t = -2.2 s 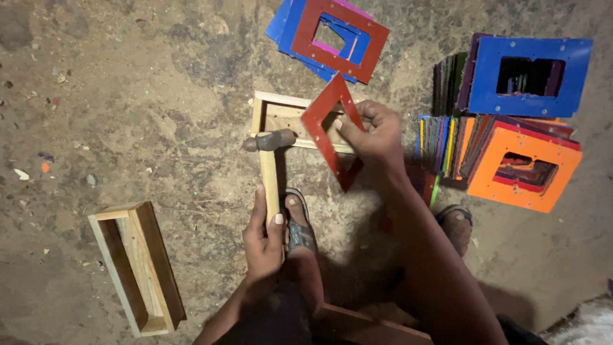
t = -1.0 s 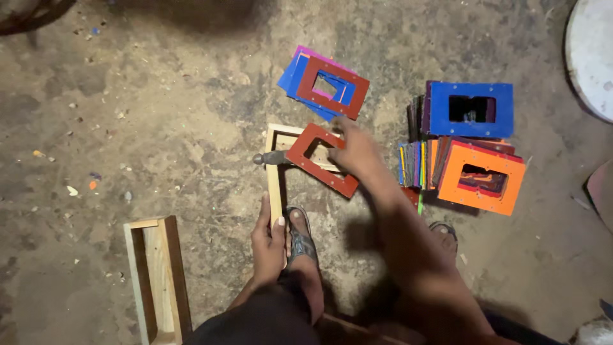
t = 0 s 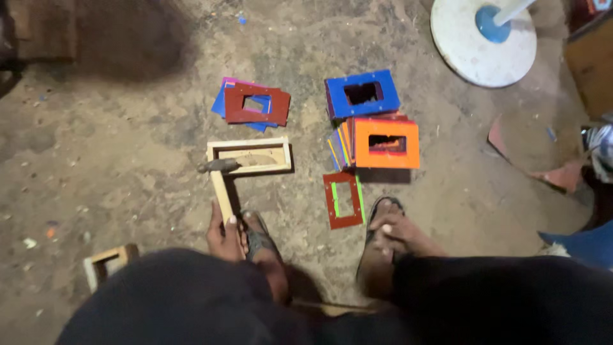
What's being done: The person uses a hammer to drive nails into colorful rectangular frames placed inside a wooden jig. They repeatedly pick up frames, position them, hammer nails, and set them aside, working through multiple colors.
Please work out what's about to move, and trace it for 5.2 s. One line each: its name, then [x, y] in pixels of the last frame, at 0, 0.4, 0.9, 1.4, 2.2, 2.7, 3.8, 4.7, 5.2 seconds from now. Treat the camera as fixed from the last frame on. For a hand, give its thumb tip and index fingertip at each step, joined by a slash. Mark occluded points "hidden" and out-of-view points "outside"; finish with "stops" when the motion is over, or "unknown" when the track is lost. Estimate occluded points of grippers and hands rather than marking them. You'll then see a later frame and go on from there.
wooden-handled hammer: [221, 192] [176, 213] [153, 223] [173, 193] [189, 181] [219, 177] [232, 171] [237, 170] [216, 170]
dark red rectangular frame: [343, 199] [343, 199] [346, 194] [339, 186] [267, 165] [258, 154] [254, 156] [251, 156] [254, 133]
left hand: [231, 220]/[216, 200] [218, 236]/[194, 213] [171, 247]/[139, 222] [186, 223]/[164, 201] [203, 209]/[178, 187] [220, 207]/[208, 181] [232, 203]/[224, 176] [233, 201]/[227, 173] [220, 201]/[207, 177]
right hand: [384, 227]/[374, 226] [362, 270]/[348, 256] [340, 204]/[357, 173] [330, 200]/[343, 170] [282, 177]/[270, 152] [261, 170]/[253, 132] [259, 172]/[255, 125] [256, 173]/[251, 125] [250, 152]/[254, 99]

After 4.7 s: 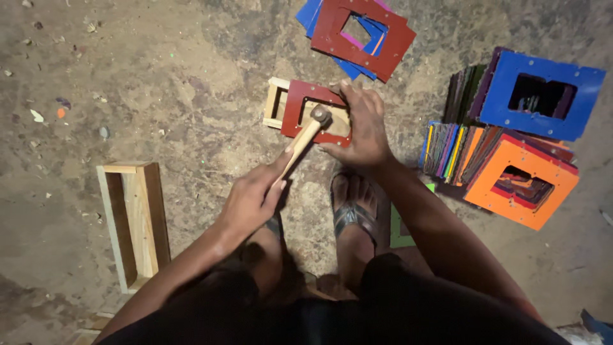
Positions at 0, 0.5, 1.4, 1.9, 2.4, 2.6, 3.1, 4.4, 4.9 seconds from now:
wooden-handled hammer: [302, 144] [276, 139] [276, 155] [264, 137] [286, 154] [292, 154] [291, 149] [290, 152] [298, 148]
dark red rectangular frame: [322, 115] [343, 93] [364, 38] stops
blue rectangular frame: [542, 96] [542, 96] [537, 88] [321, 118] [316, 112] [316, 113] [315, 113] stops
left hand: [282, 181]/[288, 145] [268, 182]/[262, 146] [263, 196]/[261, 162] [256, 182]/[247, 147] [275, 194]/[274, 158] [276, 196]/[277, 160] [274, 193]/[276, 157] [277, 190]/[278, 156] [280, 191]/[284, 155]
right hand: [320, 147]/[346, 82] [329, 127]/[373, 52] [484, 127]/[553, 37] [297, 154]/[316, 87] [305, 153]/[335, 84] [307, 152]/[334, 84] [304, 155]/[333, 86] [302, 160]/[339, 78] [303, 157]/[340, 77]

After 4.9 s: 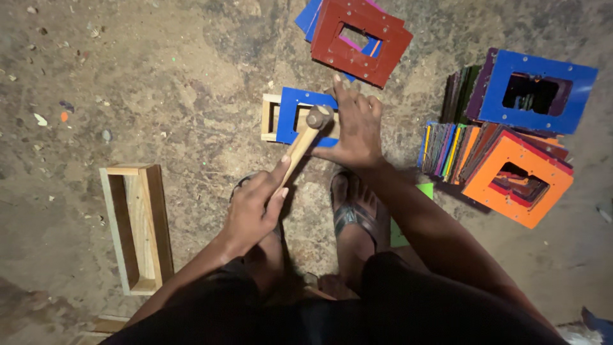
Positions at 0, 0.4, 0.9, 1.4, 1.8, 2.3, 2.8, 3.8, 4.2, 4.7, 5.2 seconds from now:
wooden-handled hammer: [300, 148] [282, 149] [253, 132] [274, 110] [258, 115] [261, 109] [269, 108] [250, 150] stops
blue rectangular frame: [314, 118] [321, 115] [351, 70] [292, 165] [286, 162] [285, 159] [336, 103] [354, 47] stops
blue rectangular frame: [537, 92] [537, 92] [537, 92] [537, 92] [537, 92] [537, 92] [537, 92] [528, 111] [517, 106] [447, 98] [322, 124]
left hand: [283, 191]/[287, 155] [273, 192]/[267, 159] [256, 178]/[243, 139] [291, 165]/[289, 147] [297, 160]/[286, 154] [298, 156]/[283, 150] [297, 149]/[279, 107] [269, 182]/[261, 151] [269, 181]/[263, 151] [272, 182]/[257, 147] [266, 177]/[241, 139]
right hand: [305, 157]/[340, 78] [309, 152]/[342, 75] [338, 125]/[370, 45] [289, 208]/[297, 135] [282, 202]/[296, 140] [280, 202]/[297, 137] [326, 144]/[368, 78] [498, 148]/[556, 79] [470, 148]/[525, 64] [398, 142]/[463, 51] [296, 159]/[325, 92]

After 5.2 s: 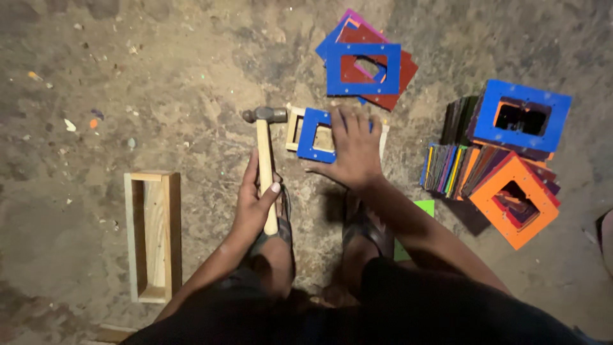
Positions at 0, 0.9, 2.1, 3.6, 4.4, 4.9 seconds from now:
wooden-handled hammer: [265, 158] [310, 165] [314, 159] [291, 153] [287, 140] [305, 147]
blue rectangular frame: [332, 137] [333, 136] [330, 133] [338, 137] [314, 180] [322, 185]
left hand: [278, 186]/[254, 150] [295, 203]/[300, 168] [297, 201]/[301, 167] [289, 193]/[290, 163] [307, 184]/[304, 179] [318, 189]/[319, 183]
right hand: [307, 170]/[336, 109] [326, 167]/[340, 112] [324, 164]/[339, 110] [324, 171]/[350, 109] [325, 181]/[327, 178] [328, 175]/[330, 164]

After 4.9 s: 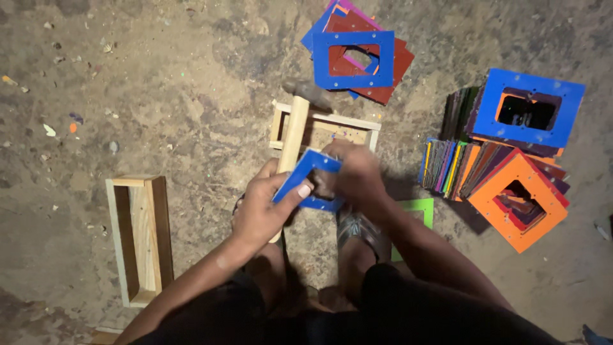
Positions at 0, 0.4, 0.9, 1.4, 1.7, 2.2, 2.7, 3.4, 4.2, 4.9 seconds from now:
wooden-handled hammer: [292, 142] [270, 130] [235, 162] [239, 160] [238, 159] [241, 158] [258, 166] [288, 150] [292, 163] [303, 155]
blue rectangular frame: [312, 181] [336, 156] [343, 83] stops
blue rectangular frame: [529, 108] [529, 108] [529, 108] [516, 108] [523, 98] [316, 127] stops
left hand: [306, 187]/[307, 179] [290, 165]/[292, 146] [259, 193]/[262, 186] [261, 187]/[264, 185] [259, 188]/[263, 186] [261, 186]/[268, 183] [258, 202]/[244, 165] [277, 197]/[276, 158] [281, 201]/[281, 166] [287, 194]/[292, 162]
right hand: [320, 170]/[322, 158] [332, 146]/[339, 101] [405, 80]/outside [487, 144]/[533, 78] [486, 133]/[533, 59] [307, 157]/[318, 102] [306, 162]/[339, 95] [305, 163]/[340, 94] [303, 166]/[335, 97] [303, 166]/[335, 98]

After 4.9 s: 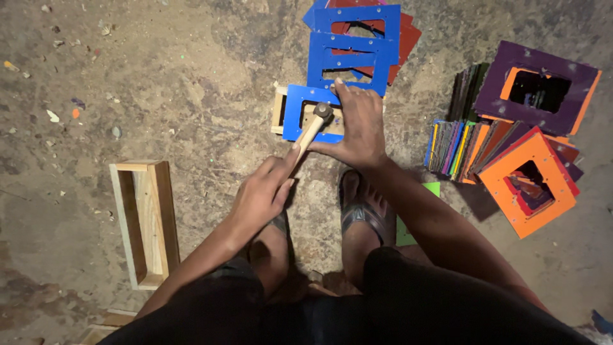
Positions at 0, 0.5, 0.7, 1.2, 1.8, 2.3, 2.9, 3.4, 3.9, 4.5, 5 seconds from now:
wooden-handled hammer: [306, 140] [305, 140] [288, 153] [245, 150] [244, 155] [247, 156] [249, 153] [301, 159] [309, 148] [301, 153] [296, 147]
blue rectangular frame: [320, 115] [321, 114] [321, 116] [324, 123] [363, 21] stops
orange rectangular frame: [528, 185] [528, 185] [528, 185] [528, 185] [528, 185] [532, 201] [329, 130] [325, 119] [327, 117] [326, 122] [323, 120]
left hand: [289, 180]/[294, 147] [291, 178]/[294, 143] [278, 191]/[274, 156] [258, 179]/[236, 148] [254, 181]/[235, 149] [258, 183]/[239, 149] [259, 178]/[239, 147] [289, 198]/[289, 160] [292, 191]/[296, 154] [291, 194]/[290, 157] [288, 189]/[286, 153]
right hand: [306, 152]/[339, 81] [306, 152]/[336, 83] [308, 150]/[329, 87] [339, 114]/[336, 93] [485, 73]/[528, 12] [487, 223]/[557, 185] [332, 156]/[340, 106] [322, 151]/[343, 89] stops

